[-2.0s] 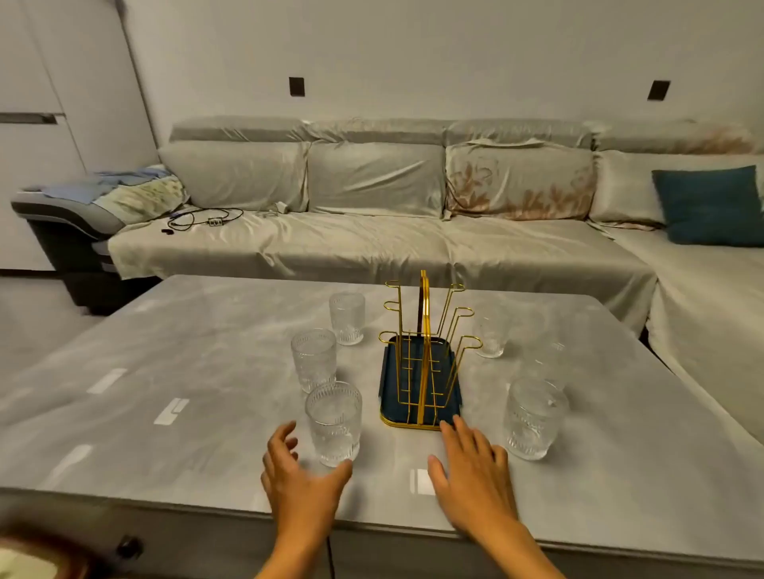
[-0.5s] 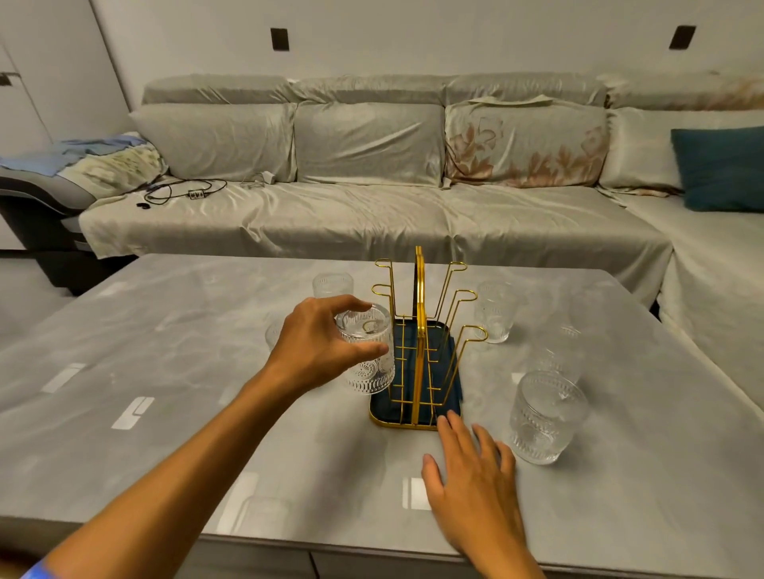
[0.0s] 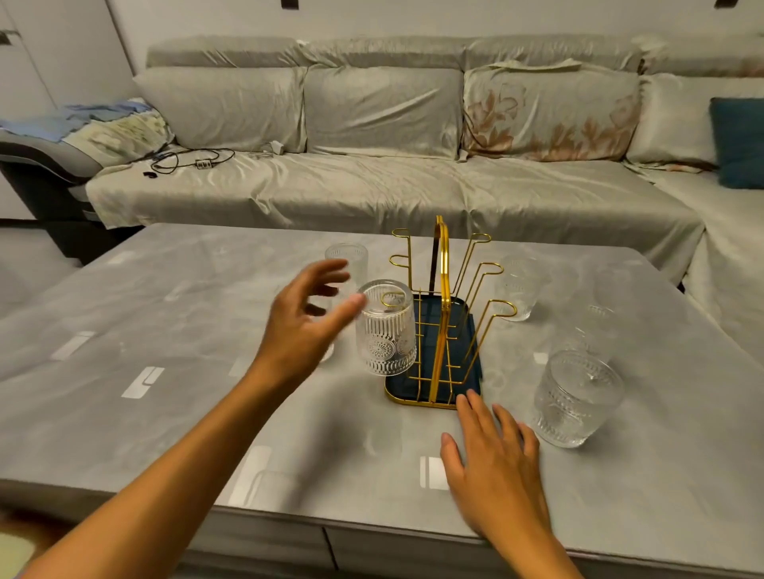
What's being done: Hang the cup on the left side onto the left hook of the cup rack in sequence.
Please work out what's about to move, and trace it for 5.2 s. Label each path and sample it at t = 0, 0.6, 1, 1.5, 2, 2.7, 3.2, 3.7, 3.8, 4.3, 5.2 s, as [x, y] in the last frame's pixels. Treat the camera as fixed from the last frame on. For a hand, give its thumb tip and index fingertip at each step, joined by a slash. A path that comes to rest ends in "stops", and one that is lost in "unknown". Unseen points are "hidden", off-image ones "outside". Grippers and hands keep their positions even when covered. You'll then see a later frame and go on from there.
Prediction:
clear ribbed glass cup: [322, 346] [305, 318] [311, 228] [380, 210] [396, 259] [392, 271] stops
clear ribbed glass cup: [349, 269] [349, 269] [349, 269] [349, 269] [349, 269] [349, 269] [348, 267] [341, 236] [338, 198] [393, 193] [402, 243]
left hand: [361, 295]/[345, 264] [335, 351]/[303, 325] [317, 243]/[279, 211] [393, 211]/[376, 172] [409, 267]/[399, 220] [397, 252]/[388, 228] [361, 296]/[335, 277] [353, 256]/[321, 241] [346, 221]/[312, 199] [405, 196]/[382, 160] [414, 248]/[398, 218]
right hand: [447, 432]/[464, 389] [444, 432]/[460, 388] [443, 431]/[461, 387] [442, 429]/[460, 384] [442, 429]/[460, 384] [437, 429]/[457, 383] [447, 414]/[461, 445] [444, 415]/[459, 448] [444, 415]/[460, 446] [445, 410]/[457, 443] [446, 413]/[454, 443]

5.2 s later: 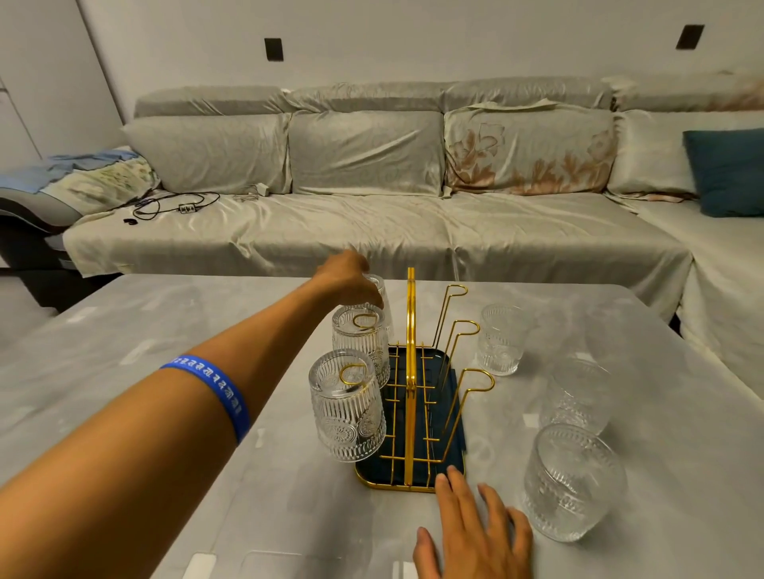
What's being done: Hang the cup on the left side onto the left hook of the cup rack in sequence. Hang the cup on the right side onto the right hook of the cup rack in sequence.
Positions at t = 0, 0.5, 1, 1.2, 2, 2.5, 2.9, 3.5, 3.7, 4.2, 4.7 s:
clear ribbed glass cup: [572, 481] [572, 481] [571, 477] [563, 461] [486, 389] [477, 412] stops
clear ribbed glass cup: [577, 395] [577, 395] [577, 395] [577, 395] [577, 395] [577, 395] [577, 395] [573, 357] [548, 273] [478, 319] [465, 348]
left hand: [385, 304]/[369, 270] [314, 448]/[304, 417] [326, 471]/[312, 425] [327, 470]/[313, 424] [326, 470]/[313, 423] [326, 471]/[313, 425] [323, 467]/[293, 426] stops
right hand: [422, 507]/[436, 535] [419, 530]/[434, 470] [520, 505]/[593, 461] [528, 501]/[582, 438] [452, 370]/[481, 339] [451, 407]/[475, 362] [550, 424]/[618, 393] [571, 350]/[610, 317] [547, 252]/[586, 233] [450, 304]/[474, 278] [445, 345]/[459, 312]

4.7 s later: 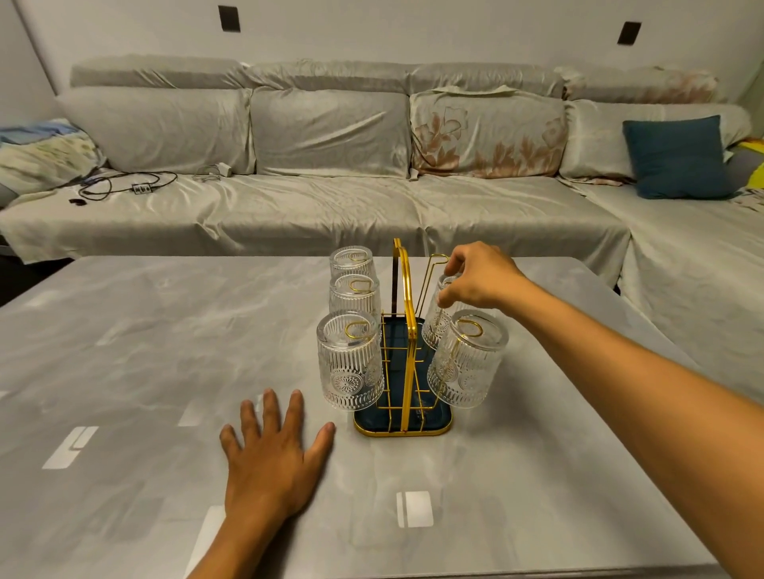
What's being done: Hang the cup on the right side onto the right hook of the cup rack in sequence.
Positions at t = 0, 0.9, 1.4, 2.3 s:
clear ribbed glass cup: hidden [490, 311] [522, 250] [440, 258]
right hand: [433, 305]/[444, 276] [478, 308]/[480, 304] [518, 235]/[547, 225] [425, 249]/[441, 224]

